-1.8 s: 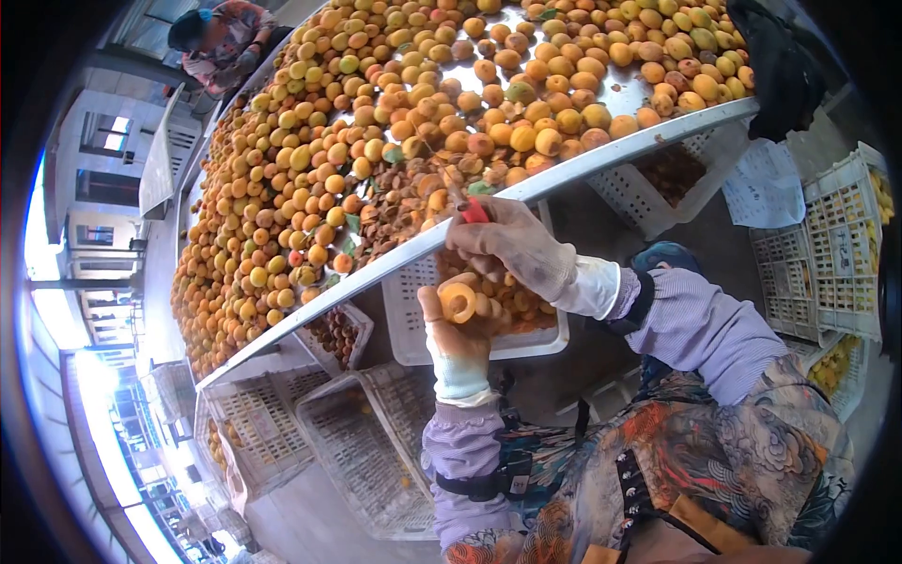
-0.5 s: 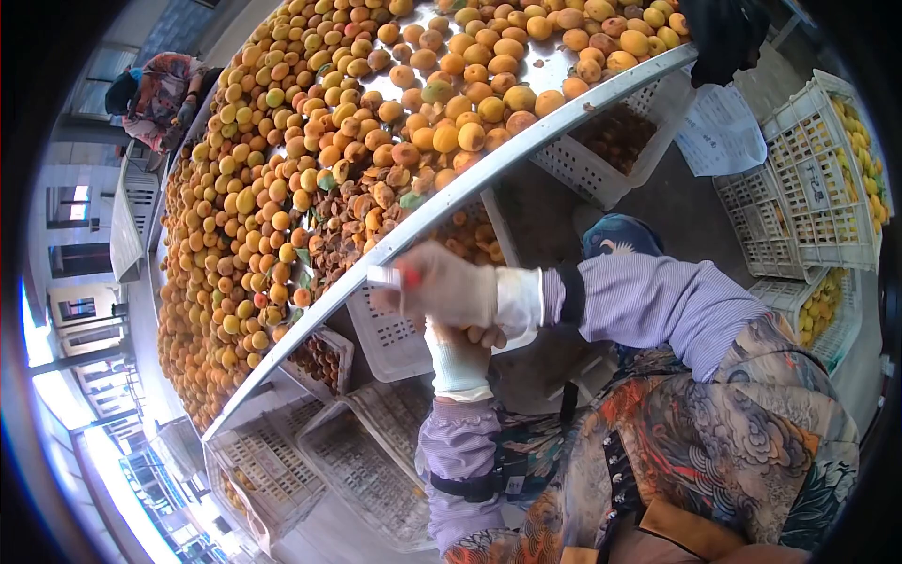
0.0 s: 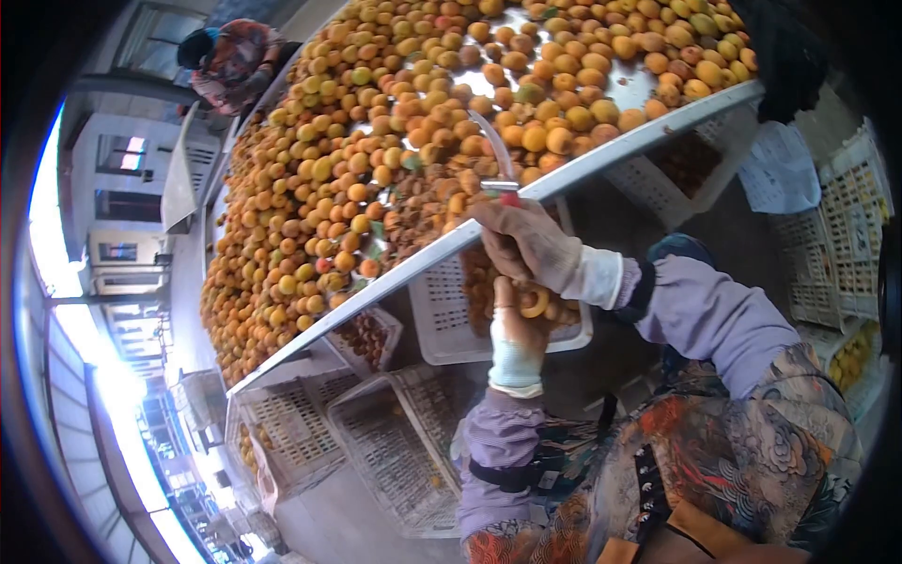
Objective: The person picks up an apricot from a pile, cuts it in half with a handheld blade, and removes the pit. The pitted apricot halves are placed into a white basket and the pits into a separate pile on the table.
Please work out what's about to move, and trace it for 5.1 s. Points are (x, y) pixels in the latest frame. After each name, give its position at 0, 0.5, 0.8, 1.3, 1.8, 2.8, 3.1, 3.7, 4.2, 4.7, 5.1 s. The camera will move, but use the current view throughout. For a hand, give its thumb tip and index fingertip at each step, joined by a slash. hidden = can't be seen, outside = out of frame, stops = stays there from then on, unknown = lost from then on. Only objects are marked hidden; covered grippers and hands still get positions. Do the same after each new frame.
red-handled curved knife: (509, 196) (526, 181) (528, 186) (512, 198) (540, 164) (491, 313) (555, 149) (597, 113) (595, 103) (582, 119) (580, 114)
halved orange apricot: (531, 300) (522, 283) (521, 279) (516, 273) (514, 271) (520, 267) (521, 265) hidden hidden hidden hidden
left hand: (493, 276)/(531, 290) (491, 274)/(527, 268) (492, 271)/(520, 263) (502, 258)/(517, 243) (496, 266)/(513, 251) (503, 269)/(523, 263) (496, 261)/(520, 248) (453, 207)/(470, 211) (414, 165)/(412, 176) (454, 150)/(442, 140) (455, 144)/(434, 125)
right hand: (484, 204)/(504, 243) (494, 191)/(497, 221) (490, 196)/(488, 217) (477, 205)/(482, 219) (511, 168)/(527, 191) (473, 314)/(484, 311) (521, 153)/(525, 185) (566, 108)/(580, 142) (576, 105)/(580, 121) (581, 125)/(572, 140) (577, 117)/(564, 142)

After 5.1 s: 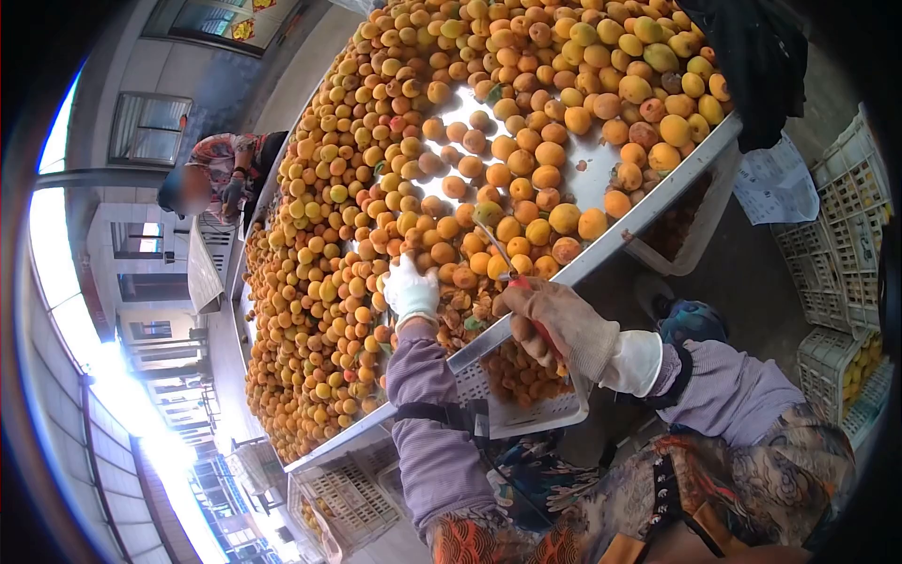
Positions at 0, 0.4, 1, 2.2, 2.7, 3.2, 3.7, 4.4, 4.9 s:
red-handled curved knife: (517, 281) (508, 296) (460, 409) (464, 414) (474, 409) (477, 401) (470, 409) (470, 381) (473, 393)
deep orange apricot: hidden (397, 273) (435, 403) (446, 403) (448, 397) (453, 392) (459, 392) (459, 407) (434, 415)
left hand: (433, 270)/(410, 254) (414, 280)/(389, 266) (418, 425)/(419, 383) (433, 421)/(445, 383) (430, 411)/(453, 378) (443, 403)/(455, 378) (440, 400)/(465, 381) (456, 417)/(453, 394) (409, 426)/(432, 398)
right hand: (511, 292)/(505, 312) (498, 307)/(497, 329) (462, 420)/(480, 429) (468, 428)/(477, 434) (477, 420)/(475, 427) (476, 416)/(486, 418) (470, 419)/(485, 425) (463, 405)/(474, 387) (465, 412)/(474, 399)

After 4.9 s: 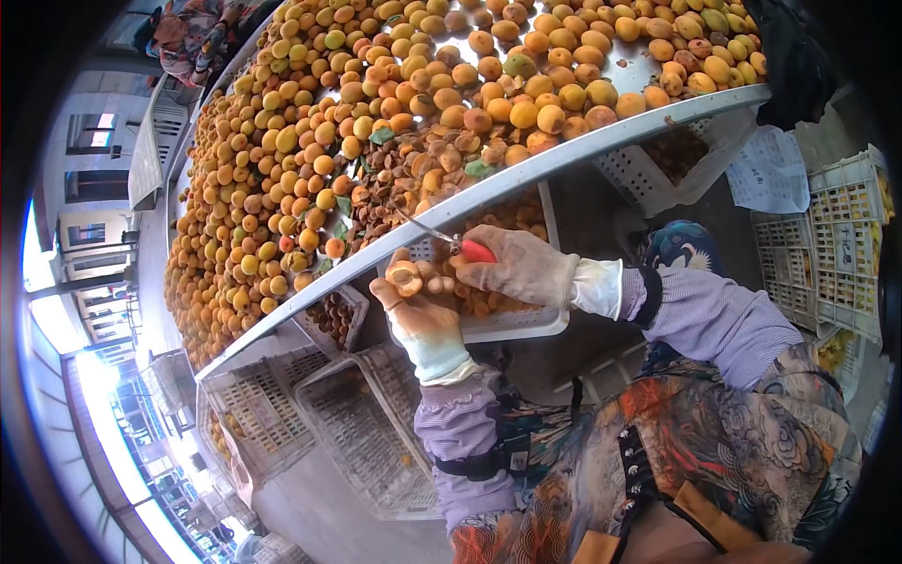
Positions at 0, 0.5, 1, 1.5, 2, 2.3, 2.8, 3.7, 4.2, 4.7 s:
red-handled curved knife: (469, 248) (513, 141) (499, 181) (491, 171) (549, 126) (620, 76) (661, 65) (537, 150) (481, 248) (480, 254)
deep orange apricot: (406, 278) (490, 272) (508, 274) (501, 280) hidden hidden hidden hidden hidden hidden
small yellow apricot: hidden hidden hidden hidden hidden hidden hidden (459, 155) (440, 241) (438, 248)
left hand: (370, 287)/(405, 255) (446, 254)/(497, 263) (486, 242)/(507, 232) (466, 253)/(496, 276) (439, 216)/(446, 209) (357, 167)/(354, 172) (503, 163)/(482, 138) (451, 172)/(438, 137) (424, 263)/(418, 216) (413, 266)/(422, 221)
right hand: (458, 269)/(466, 260) (490, 162)/(491, 191) (463, 200)/(465, 214) (461, 186)/(471, 216) (520, 125)/(519, 162) (591, 75)/(591, 105) (640, 63)/(639, 86) (548, 143)/(538, 188) (485, 259)/(496, 300) (483, 268)/(492, 294)

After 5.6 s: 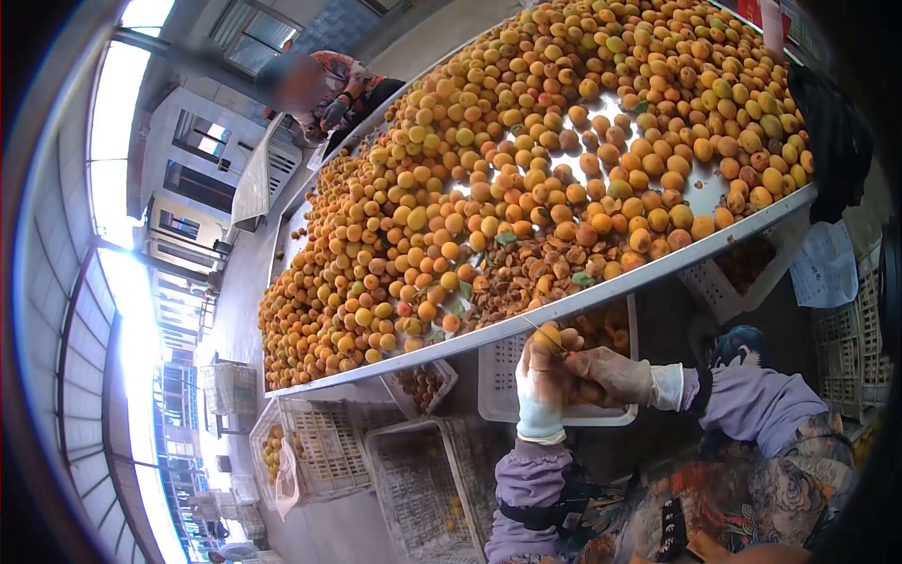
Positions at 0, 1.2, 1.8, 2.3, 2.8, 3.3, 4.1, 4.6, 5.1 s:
red-handled curved knife: (567, 355) (562, 356) (560, 365) (572, 334) (567, 325) (573, 324) (559, 334) (601, 270) (602, 299)
small yellow apricot: (548, 337) (549, 341) (532, 345) (503, 356) (567, 358) (565, 352) (509, 365) (556, 366) (593, 371)
left hand: (541, 342)/(551, 326) (537, 336)/(559, 333) (523, 347)/(534, 333) (505, 364)/(506, 342) (594, 364)/(560, 343) (564, 354)/(570, 347) (478, 363)/(516, 347) (524, 352)/(568, 362) (565, 344)/(590, 370)
right hand: (568, 357)/(572, 382) (567, 357)/(568, 386) (556, 382)/(555, 394) (569, 350)/(565, 365) (557, 347)/(558, 355) (561, 335)/(562, 343) (548, 353)/(553, 345) (586, 291)/(579, 308) (577, 310)/(582, 329)

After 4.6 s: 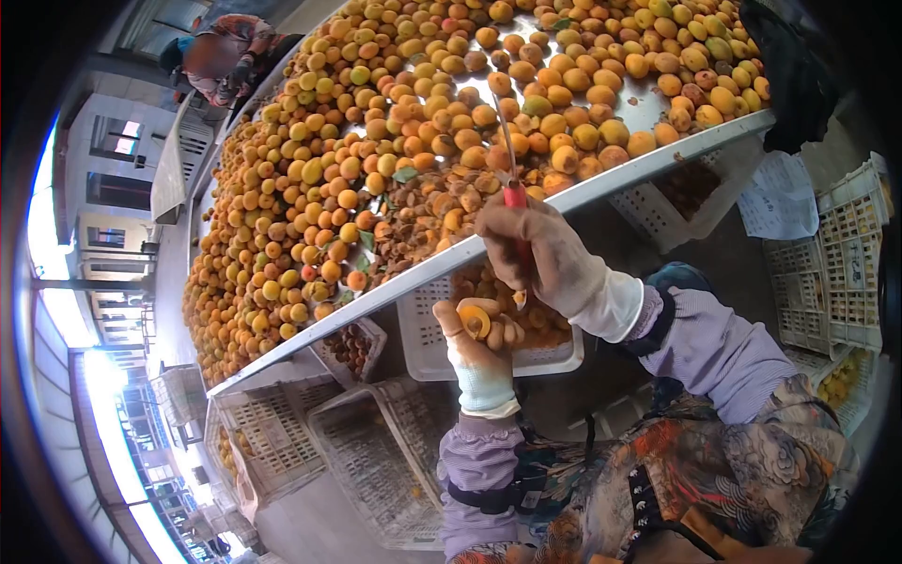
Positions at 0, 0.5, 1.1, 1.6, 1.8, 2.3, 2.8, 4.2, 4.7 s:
red-handled curved knife: (514, 192) (518, 228) (502, 287) (533, 213) (527, 224) (517, 278) (534, 207) (528, 215) (543, 188)
small yellow apricot: (475, 319) (523, 320) (520, 316) (517, 313) (523, 322) (525, 328) (528, 333) (533, 324) (534, 303)
left hand: (432, 307)/(490, 311) (483, 291)/(519, 319) (509, 306)/(540, 310) (481, 299)/(535, 303) (492, 295)/(529, 301) (497, 300)/(525, 291) (494, 300)/(537, 312) (496, 302)/(529, 312) (505, 287)/(537, 286)
right hand: (496, 220)/(490, 243) (483, 247)/(495, 271) (466, 324)/(487, 322) (494, 235)/(502, 262) (490, 244)/(505, 272) (478, 306)/(489, 310) (507, 214)/(525, 254) (501, 215)/(520, 250) (514, 188)/(525, 220)

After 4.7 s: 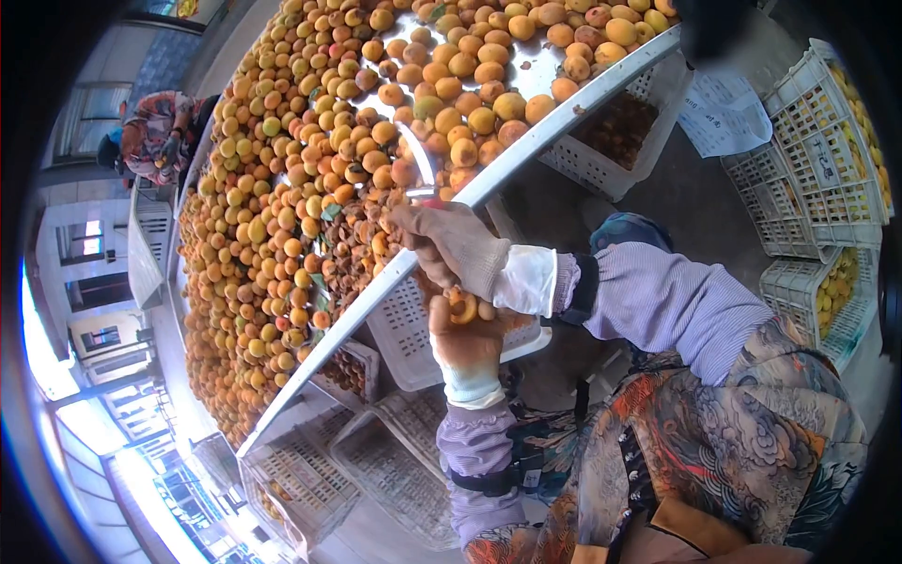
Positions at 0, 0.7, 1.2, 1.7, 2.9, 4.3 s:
red-handled curved knife: (427, 200) (510, 98) (469, 196) (484, 112) (479, 219) (445, 308)
large blemished apricot: (509, 106) (509, 106) (509, 106) (504, 103) (412, 227) (420, 296)
left hand: (429, 300)/(459, 289) (330, 235)/(326, 235) (421, 274)/(399, 261) (516, 114)/(522, 85) (378, 251)/(383, 210) (384, 310)/(395, 282)
right hand: (400, 211)/(420, 236) (472, 98)/(492, 132) (452, 214)/(454, 238) (458, 124)/(461, 168) (464, 235)/(473, 260) (433, 328)/(451, 328)

